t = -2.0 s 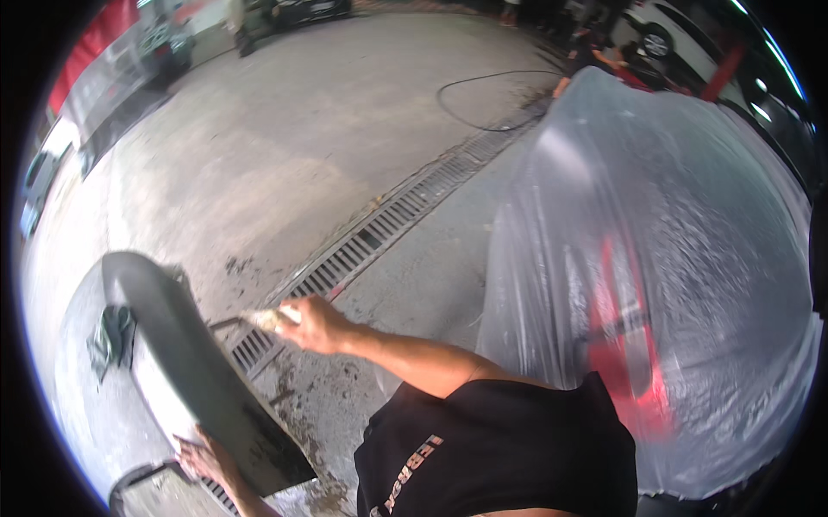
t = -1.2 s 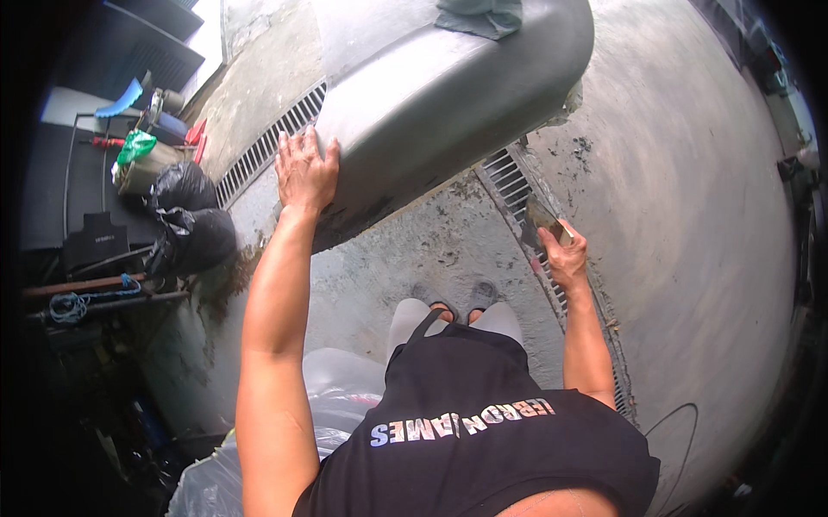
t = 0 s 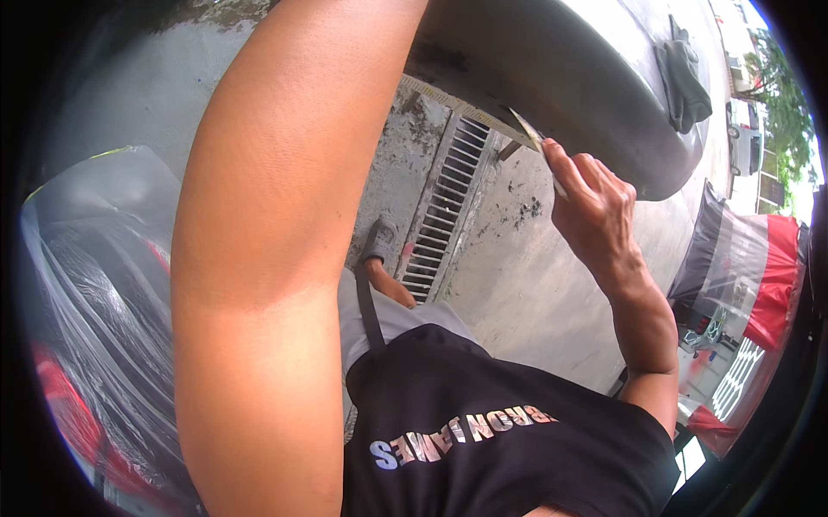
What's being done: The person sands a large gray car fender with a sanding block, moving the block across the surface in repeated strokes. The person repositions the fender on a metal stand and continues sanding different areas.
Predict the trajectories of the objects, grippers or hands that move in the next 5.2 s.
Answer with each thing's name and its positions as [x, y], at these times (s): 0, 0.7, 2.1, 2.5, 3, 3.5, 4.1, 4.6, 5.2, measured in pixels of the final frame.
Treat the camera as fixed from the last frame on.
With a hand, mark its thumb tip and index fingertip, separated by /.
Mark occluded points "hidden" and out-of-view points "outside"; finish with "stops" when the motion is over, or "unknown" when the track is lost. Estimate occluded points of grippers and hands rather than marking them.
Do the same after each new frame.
flat metal scraper with a pale handle: [533, 137] [517, 140] [506, 130] [527, 113] [522, 114] [501, 123] [522, 109] [526, 123] [524, 112]
right hand: [558, 159]/[540, 133] [545, 161]/[525, 142] [538, 144]/[519, 124] [550, 133]/[532, 115] [547, 136]/[523, 117] [534, 146]/[516, 132] [564, 142]/[531, 113] [557, 139]/[531, 119] [552, 133]/[531, 114]

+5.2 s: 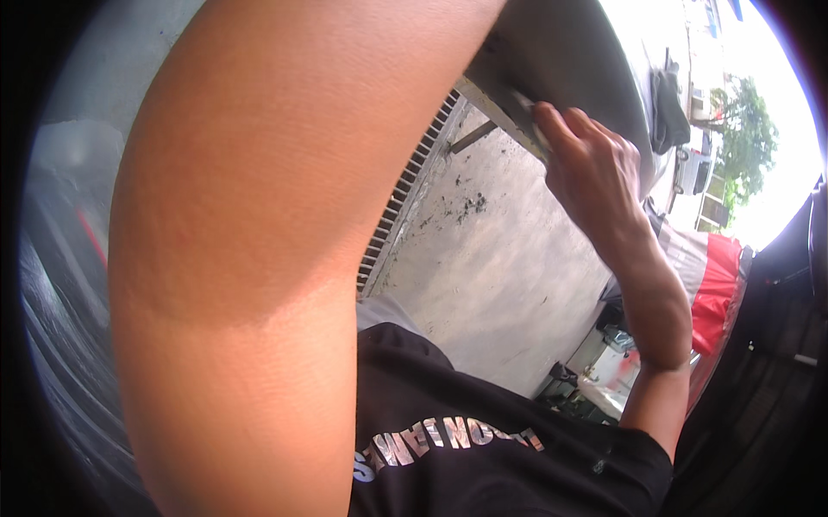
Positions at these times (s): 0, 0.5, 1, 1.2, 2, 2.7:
flat metal scraper with a pale handle: [530, 112] [502, 162] [479, 130] [477, 129] [479, 157] [483, 151]
right hand: [554, 139]/[539, 116] [501, 168]/[514, 150] [465, 147]/[499, 119] [466, 159]/[501, 121] [473, 173]/[490, 154] [475, 168]/[502, 139]

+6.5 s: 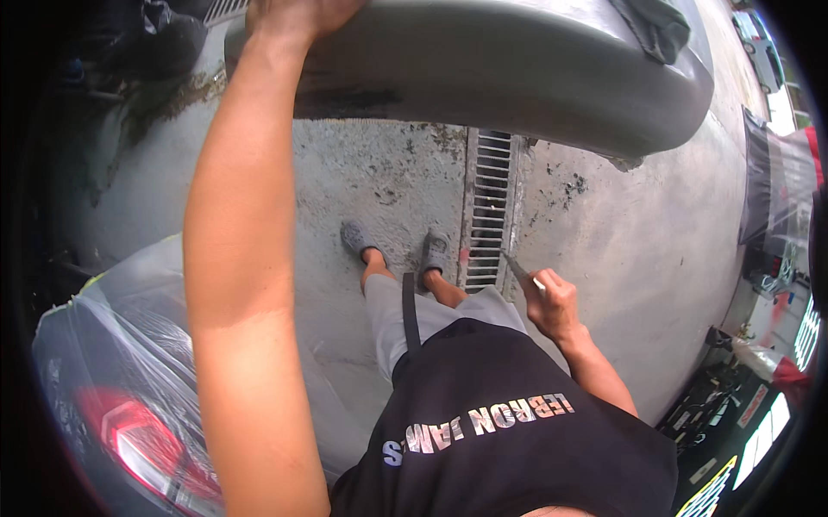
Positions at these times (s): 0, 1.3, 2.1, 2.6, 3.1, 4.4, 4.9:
flat metal scraper with a pale handle: [521, 274] [467, 157] [392, 147] [375, 117] [394, 107] [412, 117] [384, 121]
right hand: [529, 281]/[531, 279] [486, 153]/[479, 147] [407, 140]/[410, 133] [387, 121]/[388, 116] [406, 116]/[410, 112] [425, 125]/[409, 131] [403, 126]/[377, 138]

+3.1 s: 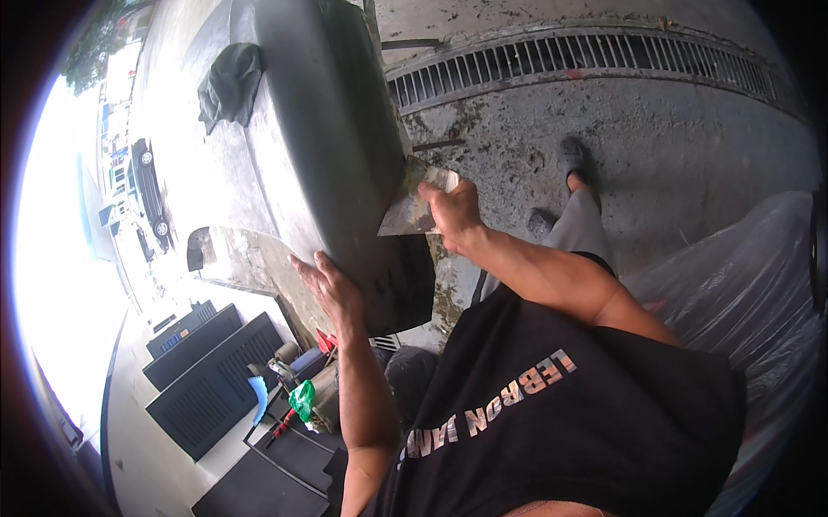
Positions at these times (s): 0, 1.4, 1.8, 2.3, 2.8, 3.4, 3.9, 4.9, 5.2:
flat metal scraper with a pale handle: [415, 200] [413, 192] [424, 209] [419, 203] [431, 159] [425, 210] stops
right hand: [420, 189]/[417, 186] [418, 178]/[424, 191] [426, 192]/[438, 212] [425, 186]/[441, 206] [435, 143]/[440, 154] [425, 196]/[449, 216] [425, 194]/[440, 213] [426, 201]/[422, 202] [427, 201]/[423, 199]

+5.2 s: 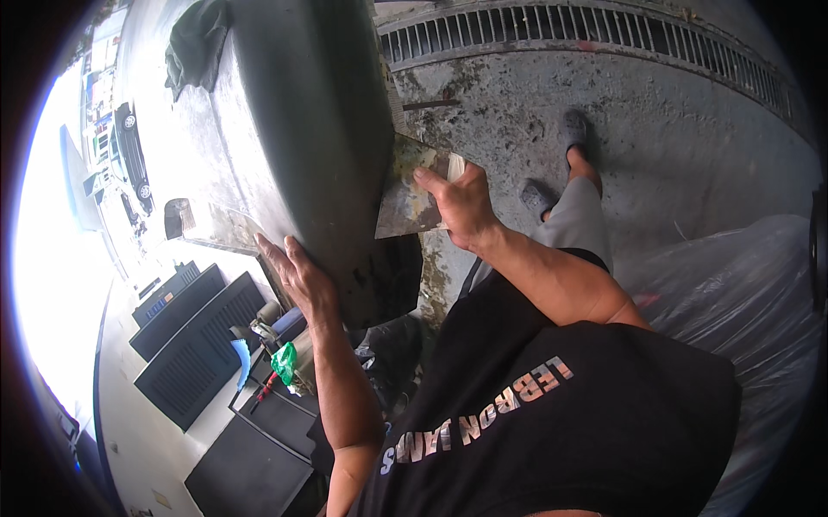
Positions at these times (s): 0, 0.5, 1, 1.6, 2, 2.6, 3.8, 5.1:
flat metal scraper with a pale handle: [413, 186] [432, 147] [427, 173] [394, 118] [426, 176] [433, 145] [401, 159] [437, 146]
right hand: [419, 177]/[414, 174] [439, 128]/[434, 137] [428, 160]/[428, 162] [396, 106]/[396, 118] [425, 163]/[424, 161] [433, 131]/[430, 137] [404, 135]/[401, 147] [437, 131]/[434, 143]

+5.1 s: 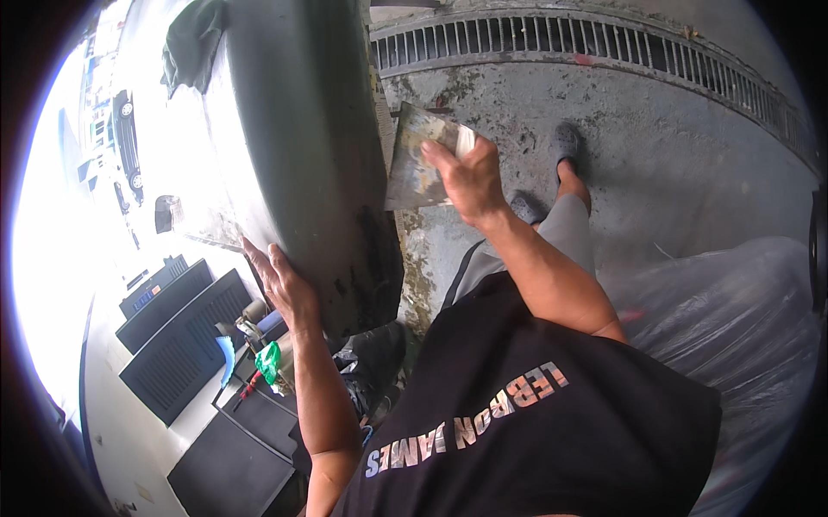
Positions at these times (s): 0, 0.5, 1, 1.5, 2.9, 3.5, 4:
flat metal scraper with a pale handle: [423, 159] [411, 191] [422, 178] [407, 188] [414, 178] [425, 139] [376, 115]
right hand: [424, 144]/[420, 155] [408, 182]/[408, 183] [422, 167]/[420, 169] [406, 178]/[404, 183] [408, 169]/[410, 173] [424, 125]/[426, 134] [375, 111]/[386, 104]

